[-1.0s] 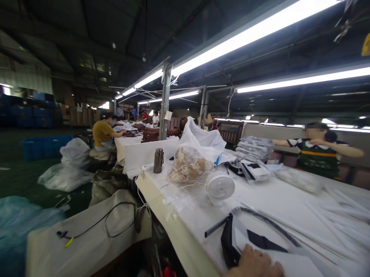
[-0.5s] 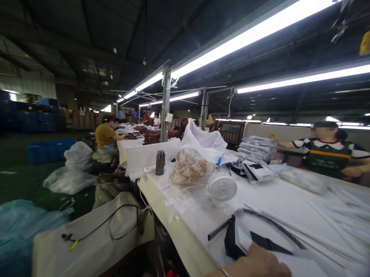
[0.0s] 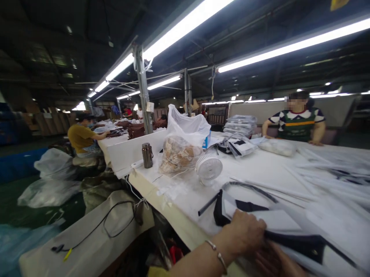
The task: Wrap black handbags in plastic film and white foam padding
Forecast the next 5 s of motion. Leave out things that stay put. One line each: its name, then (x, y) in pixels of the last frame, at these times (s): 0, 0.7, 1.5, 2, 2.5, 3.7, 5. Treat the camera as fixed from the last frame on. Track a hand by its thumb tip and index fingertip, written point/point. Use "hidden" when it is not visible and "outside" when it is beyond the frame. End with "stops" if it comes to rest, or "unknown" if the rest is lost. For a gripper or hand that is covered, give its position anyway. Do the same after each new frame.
black handbag with white foam padding: (260, 219) (256, 213) (256, 212) (253, 209) (255, 209) (255, 211) (254, 206)
left hand: (260, 231)/(257, 227) (252, 231)/(261, 220) (255, 233)/(260, 221) (251, 232)/(261, 222) (233, 223)/(261, 223) (248, 228)/(257, 219) (253, 226)/(260, 209)
right hand: (264, 234)/(259, 237) (265, 236)/(262, 240) (274, 241)/(273, 249) (282, 242)/(268, 222) (280, 245)/(268, 225) (266, 251)/(266, 220) (272, 220)/(262, 211)

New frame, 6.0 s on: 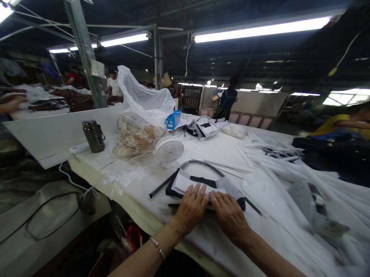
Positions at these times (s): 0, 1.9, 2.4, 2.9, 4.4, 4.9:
black handbag with white foam padding: (202, 189) hidden hidden (201, 191) (200, 185) (199, 182)
translucent plastic film strip: hidden (156, 166) (156, 168) (186, 200) outside hidden
right hand: (219, 205)/(209, 195) (150, 171)/(153, 169) (152, 170)/(158, 170) (180, 197)/(186, 203) outside/(232, 271) unknown

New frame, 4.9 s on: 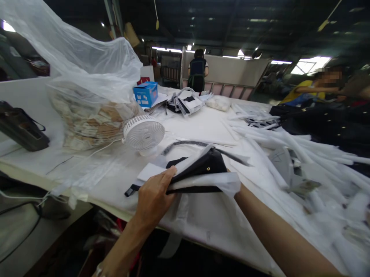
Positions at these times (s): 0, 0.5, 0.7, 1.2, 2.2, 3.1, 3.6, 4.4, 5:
black handbag with white foam padding: (186, 171) (186, 174) (186, 176) (187, 178) (187, 180) (190, 179) (189, 180) (191, 185) (188, 182)
translucent plastic film strip: hidden hidden hidden (176, 246) (203, 190) (203, 190) (223, 254) outside (227, 255)
left hand: (169, 185)/(176, 170) (180, 191)/(188, 182) (184, 193)/(190, 185) (185, 194)/(190, 185) (184, 195)/(190, 184) (177, 193)/(188, 177) (179, 194)/(189, 179) (184, 206)/(194, 189) (201, 183)/(198, 185)

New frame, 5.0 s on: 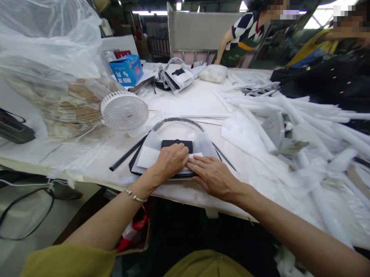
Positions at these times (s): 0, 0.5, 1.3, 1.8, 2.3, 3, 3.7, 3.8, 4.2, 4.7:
translucent plastic film strip: (211, 211) (211, 211) (197, 135) (191, 136) (187, 128) (197, 152) (195, 155) stops
left hand: (186, 155)/(184, 157) (185, 156)/(185, 157) (187, 160)/(196, 156) (186, 160)/(198, 155) (187, 160)/(199, 155) (186, 159)/(194, 158) (193, 179)/(198, 169) (192, 182)/(198, 170) (191, 179)/(200, 175) (191, 180)/(199, 175)
right hand: (193, 176)/(185, 163) (194, 167)/(186, 161) (191, 133)/(190, 128) (191, 135)/(185, 134) (178, 126)/(180, 128) (199, 170)/(192, 171) (199, 177)/(194, 174) (204, 179)/(196, 174) (222, 217)/(204, 209) (210, 201)/(205, 181)

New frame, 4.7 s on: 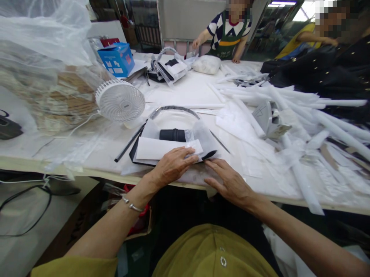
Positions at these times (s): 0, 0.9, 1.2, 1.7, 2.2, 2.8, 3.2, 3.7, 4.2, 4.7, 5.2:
translucent plastic film strip: (191, 143) (208, 201) (203, 197) (205, 161) (197, 145) (196, 142) (191, 141) (190, 143) (191, 141) (193, 153) (191, 142)
left hand: (190, 164)/(197, 159) (191, 160)/(197, 156) (190, 161)/(197, 159) (190, 164)/(196, 159) (194, 161)/(194, 159) (192, 160)/(193, 157) (190, 161)/(192, 158) (189, 161)/(190, 152) (188, 159)/(191, 148) (189, 159)/(194, 151) (189, 160)/(194, 150)
right hand: (207, 179)/(203, 163) (213, 189)/(201, 189) (210, 193)/(197, 194) (202, 154)/(193, 154) (198, 145)/(192, 147) (194, 142)/(193, 145) (216, 161)/(210, 163) (197, 153)/(191, 149) (198, 151)/(194, 154) (199, 160)/(198, 161) (192, 154)/(196, 157)

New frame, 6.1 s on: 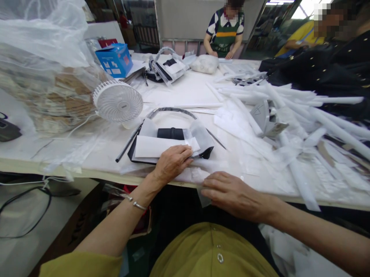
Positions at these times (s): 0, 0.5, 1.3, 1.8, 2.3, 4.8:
translucent plastic film strip: (201, 189) (197, 176) (201, 171) (197, 154) (200, 156) (192, 141)
right hand: (214, 196)/(203, 193) (205, 187)/(196, 185) (204, 175)/(202, 179) (209, 162)/(194, 154) (204, 156)/(198, 150) (187, 134)/(190, 140)

